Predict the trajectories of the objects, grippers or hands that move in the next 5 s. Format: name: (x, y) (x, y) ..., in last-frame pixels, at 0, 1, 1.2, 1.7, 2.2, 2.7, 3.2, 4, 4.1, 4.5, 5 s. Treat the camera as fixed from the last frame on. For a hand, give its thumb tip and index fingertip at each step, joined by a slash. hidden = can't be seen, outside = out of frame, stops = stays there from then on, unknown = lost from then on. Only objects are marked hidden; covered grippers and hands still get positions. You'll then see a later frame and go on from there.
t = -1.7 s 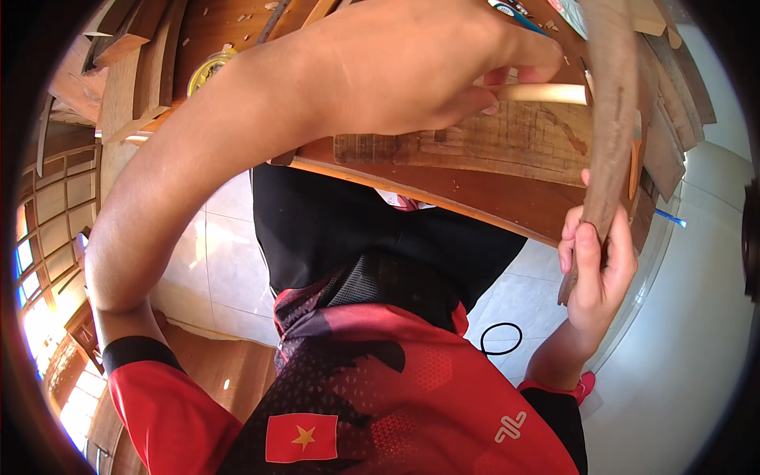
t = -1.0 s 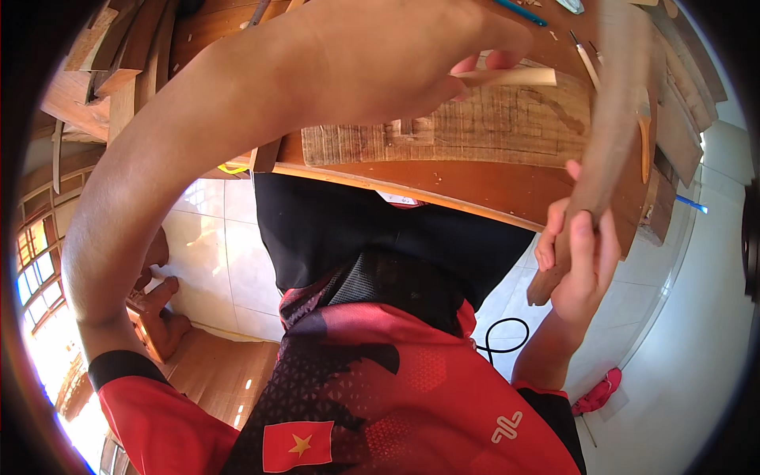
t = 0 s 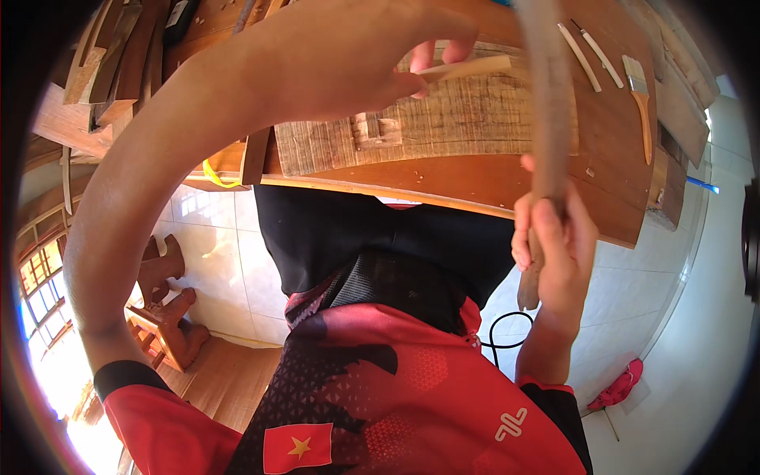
chisel with pale wooden handle: (451, 71) (425, 58) (306, 3) (354, 51) (388, 82) (263, 1) (347, 33) (372, 126) (378, 118) (356, 87) (377, 114)
long wooden stick mallet: (550, 125) (521, 120) (498, 111) (525, 74) (541, 80) stops
left hand: (431, 81)/(454, 55) (390, 70)/(411, 44) (318, 38)/(332, 12) (351, 91)/(336, 64) (350, 93)/(355, 75) (272, 17)/(282, 6) (357, 64)/(355, 50) (339, 132)/(348, 110) (348, 128)/(356, 105) (333, 106)/(350, 83) (343, 117)/(352, 94)
right hand: (546, 199)/(529, 161) (515, 205)/(510, 173) (489, 197)/(495, 167) (513, 121)/(511, 100) (537, 98)/(518, 83) (537, 94)/(516, 85) (543, 104)/(520, 91) (542, 100)/(519, 90) stops

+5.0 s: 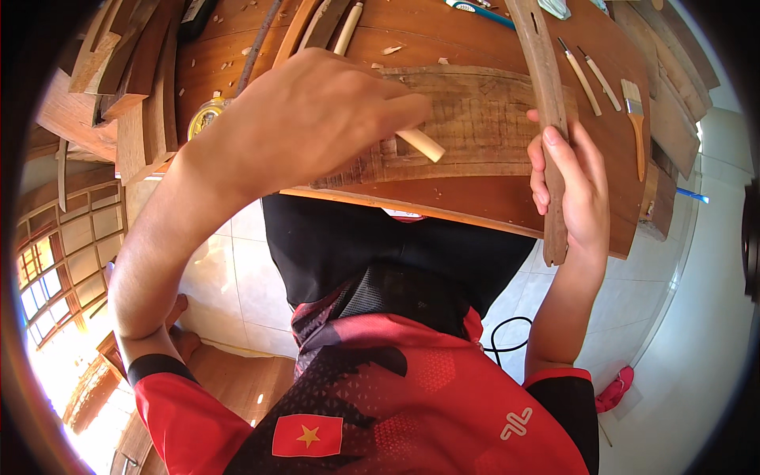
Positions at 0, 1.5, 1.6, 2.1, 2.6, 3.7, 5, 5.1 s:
chisel with pale wooden handle: (404, 133) (494, 94) (511, 110) (508, 130) (507, 122) (499, 124) stops
long wooden stick mallet: (551, 104) (604, 111) (605, 111) (621, 119) (625, 104) (613, 112) (617, 223) (575, 212)
left hand: (370, 133)/(382, 112) (501, 120)/(506, 99) (511, 136)/(517, 108) (490, 124)/(507, 106) (471, 129)/(495, 116) (466, 131)/(492, 121) (466, 132)/(485, 123) (469, 131)/(486, 123)
right hand: (551, 125)/(528, 116) (553, 150)/(561, 147) (560, 128)/(567, 126) (562, 121)/(569, 108) (558, 117)/(569, 106) (555, 115)/(563, 104) (595, 253)/(561, 252) (588, 251)/(555, 253)

